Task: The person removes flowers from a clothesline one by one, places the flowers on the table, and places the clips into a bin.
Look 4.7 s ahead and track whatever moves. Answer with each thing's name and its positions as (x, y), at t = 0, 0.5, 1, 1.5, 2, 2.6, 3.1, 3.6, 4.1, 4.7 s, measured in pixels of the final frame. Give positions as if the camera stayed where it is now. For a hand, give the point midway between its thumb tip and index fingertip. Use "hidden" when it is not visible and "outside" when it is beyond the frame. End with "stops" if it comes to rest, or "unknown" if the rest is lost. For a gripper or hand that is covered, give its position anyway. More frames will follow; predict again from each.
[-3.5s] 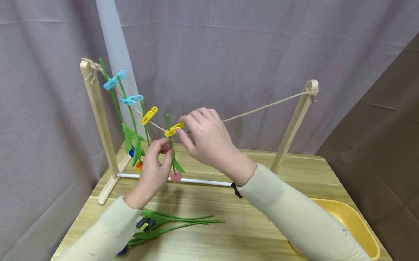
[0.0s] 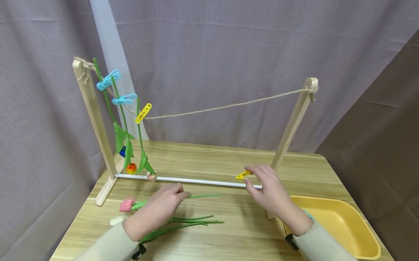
pink tulip: (143, 204) (144, 213) (150, 213) (154, 213) (146, 229) stops
yellow clothespin: (244, 175) (268, 190) (294, 198) (299, 203) stops
left hand: (193, 195) (197, 210) (196, 221) (195, 222) (195, 223) (196, 214) (190, 189) (169, 161) (150, 140) (153, 139)
right hand: (252, 174) (276, 189) (302, 200) (306, 203) (305, 203) (302, 199) (292, 185) (264, 170) (218, 156) (172, 132)

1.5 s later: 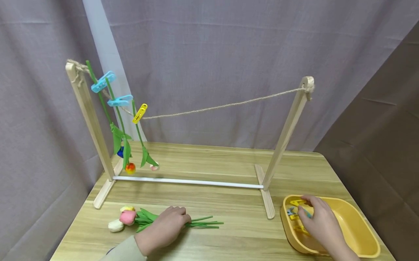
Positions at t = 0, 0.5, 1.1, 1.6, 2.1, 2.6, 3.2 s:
pink tulip: (147, 218) (138, 235) stops
left hand: (194, 224) (194, 224) (195, 216) (188, 190) (167, 163) (146, 142) (150, 141)
right hand: (305, 202) (304, 202) (301, 198) (290, 185) (263, 170) (216, 157) (168, 134)

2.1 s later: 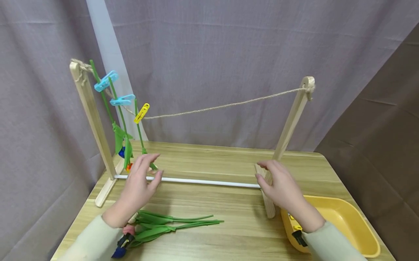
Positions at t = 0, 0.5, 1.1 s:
left hand: (168, 162) (148, 141) (152, 140)
right hand: (263, 169) (217, 156) (170, 133)

